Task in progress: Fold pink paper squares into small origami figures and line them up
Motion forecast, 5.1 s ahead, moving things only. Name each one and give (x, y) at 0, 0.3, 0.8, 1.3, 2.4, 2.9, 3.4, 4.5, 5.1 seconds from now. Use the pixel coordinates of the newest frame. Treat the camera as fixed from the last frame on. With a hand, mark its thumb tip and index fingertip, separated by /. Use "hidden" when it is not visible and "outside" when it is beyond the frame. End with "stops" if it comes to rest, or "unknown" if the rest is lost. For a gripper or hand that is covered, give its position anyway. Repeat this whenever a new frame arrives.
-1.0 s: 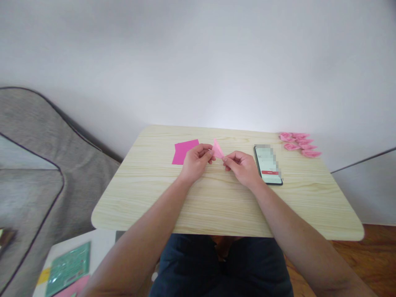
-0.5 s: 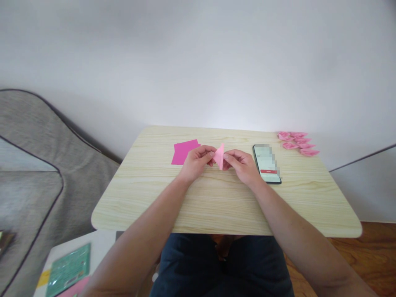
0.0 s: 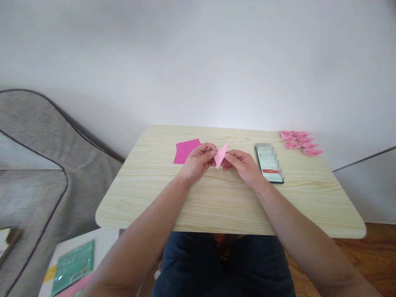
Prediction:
left hand: (217, 152)/(216, 152) (216, 152)/(217, 153) (218, 153)/(217, 153) (221, 154)/(221, 156) (222, 153)/(220, 156) (221, 153)/(216, 156) (223, 154)/(220, 157) (224, 159)/(220, 161) (222, 156)/(218, 155)
right hand: (225, 156)/(221, 159) (225, 156)/(220, 160) (223, 161)/(223, 154) (224, 160)/(223, 162) (223, 160)/(220, 165) (222, 158)/(222, 166) (222, 157)/(222, 161) (227, 157)/(224, 159) (222, 160)/(222, 167)

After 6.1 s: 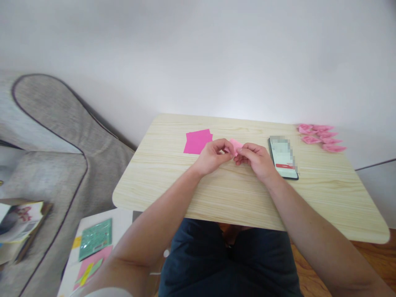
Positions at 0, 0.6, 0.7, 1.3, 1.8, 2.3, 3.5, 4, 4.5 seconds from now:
folded light pink origami paper: (236, 147) (235, 147) (236, 147) (235, 149) (234, 146) (235, 146) (238, 158) (237, 151) (240, 175)
left hand: (236, 156)/(234, 154) (236, 156)/(233, 154) (237, 157)/(233, 154) (235, 153)/(230, 149) (233, 148)/(226, 140) (231, 147)/(229, 146) (238, 152)/(232, 160) (234, 148)/(228, 155) (235, 171)/(230, 179)
right hand: (237, 150)/(238, 156) (235, 154)/(237, 159) (235, 154)/(238, 159) (234, 155)/(237, 160) (233, 153)/(236, 159) (234, 153)/(237, 159) (239, 147)/(241, 158) (233, 156)/(234, 164) (242, 177)/(246, 168)

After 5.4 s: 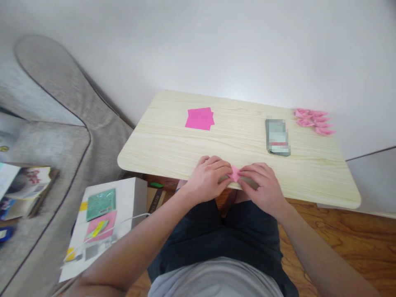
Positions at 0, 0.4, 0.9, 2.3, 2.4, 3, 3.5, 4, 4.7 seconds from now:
folded light pink origami paper: (235, 172) (234, 173) (234, 174) (237, 175) (236, 176) (236, 178) (235, 178) (237, 178) (237, 185)
left hand: (232, 179)/(233, 176) (231, 176)/(230, 177) (230, 170)/(227, 172) (236, 172)/(234, 171) (235, 172)/(234, 172) (233, 175)/(230, 175) (230, 174)/(229, 174) (230, 174)/(232, 172) (226, 191)/(234, 186)
right hand: (240, 181)/(239, 176) (241, 178)/(239, 176) (238, 169)/(242, 175) (240, 173)/(240, 169) (240, 174)/(240, 169) (239, 171)/(240, 173) (240, 171)/(240, 175) (239, 171)/(242, 170) (243, 193)/(239, 182)

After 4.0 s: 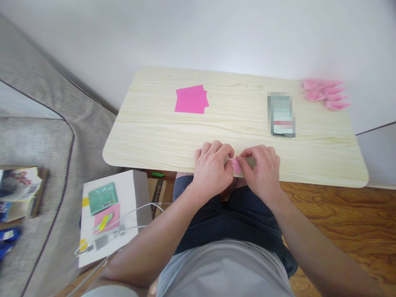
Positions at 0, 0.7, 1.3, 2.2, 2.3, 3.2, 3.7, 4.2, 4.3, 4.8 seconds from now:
folded light pink origami paper: (237, 166) (237, 173) (236, 157) (236, 156) (237, 155) (232, 153) (228, 145) (223, 118) (223, 100) (227, 92)
left hand: (229, 162)/(232, 160) (226, 181)/(233, 175) (234, 157)/(231, 158) (232, 151)/(232, 152) (232, 153)/(233, 153) (232, 154)/(226, 148) (228, 138)/(225, 143) (223, 111)/(219, 114) (226, 101)/(222, 104) (227, 92)/(224, 97)
right hand: (239, 158)/(242, 156) (243, 181)/(240, 170) (237, 160)/(237, 161) (244, 154)/(240, 152) (243, 153)/(241, 150) (242, 150)/(238, 154) (229, 144)/(227, 146) (227, 114)/(225, 119) (229, 99)/(226, 106) (232, 91)/(230, 93)

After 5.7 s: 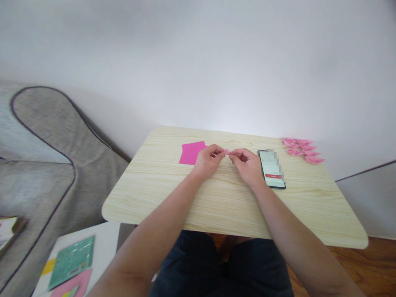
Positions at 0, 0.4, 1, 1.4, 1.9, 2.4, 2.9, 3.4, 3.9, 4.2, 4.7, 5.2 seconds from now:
folded light pink origami paper: (227, 153) (228, 153) (229, 152) (230, 156) (229, 160) (231, 161) (228, 160) stops
left hand: (227, 153)/(225, 154) (227, 153)/(227, 154) (231, 154)/(225, 153) (233, 157)/(226, 156) (232, 158)/(227, 155) (233, 163)/(231, 161) (228, 159)/(226, 160) (226, 160)/(225, 161) (226, 161)/(226, 162) (227, 163)/(227, 161) (228, 162)/(225, 164) (220, 164)/(225, 164)
right hand: (231, 155)/(230, 154) (230, 157)/(230, 155) (231, 152)/(227, 154) (229, 154)/(231, 156) (230, 156)/(232, 150) (232, 158)/(233, 155) (228, 160)/(229, 160) (229, 161)/(230, 162) (230, 162)/(229, 162) (230, 163)/(229, 162) (232, 161)/(233, 161) (235, 161)/(228, 164)

